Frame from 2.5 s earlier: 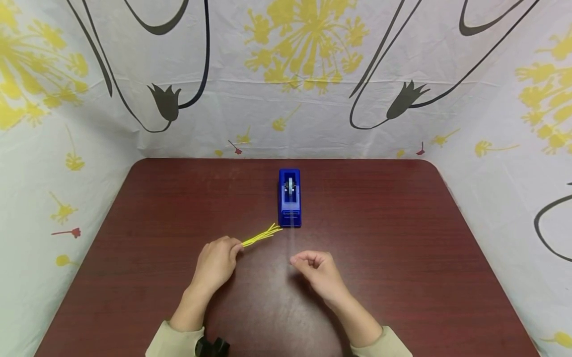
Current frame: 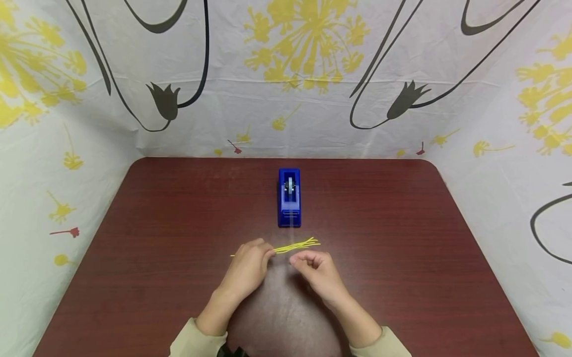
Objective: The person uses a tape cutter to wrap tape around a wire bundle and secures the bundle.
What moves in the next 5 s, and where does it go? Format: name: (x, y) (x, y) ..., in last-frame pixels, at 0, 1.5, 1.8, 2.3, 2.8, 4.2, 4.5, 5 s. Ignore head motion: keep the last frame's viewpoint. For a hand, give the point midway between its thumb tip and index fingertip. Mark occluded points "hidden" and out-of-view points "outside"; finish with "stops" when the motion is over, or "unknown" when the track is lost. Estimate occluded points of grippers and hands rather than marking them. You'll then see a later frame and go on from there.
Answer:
yellow wire bundle: (275, 251) (288, 251) stops
left hand: (280, 254) (290, 255) (290, 256) stops

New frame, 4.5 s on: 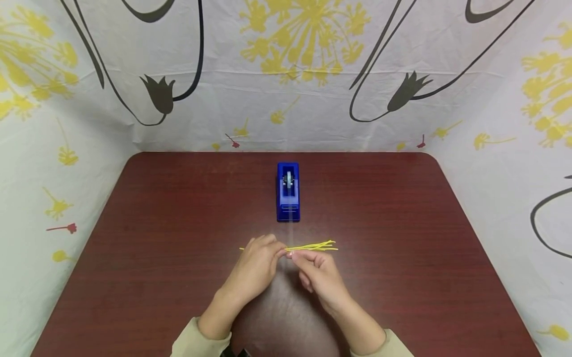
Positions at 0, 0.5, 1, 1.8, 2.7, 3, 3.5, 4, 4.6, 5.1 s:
right hand: (294, 257) (294, 257) (295, 256) (296, 260) (301, 258) (295, 261) (304, 246) (301, 243) (300, 251) (299, 250)

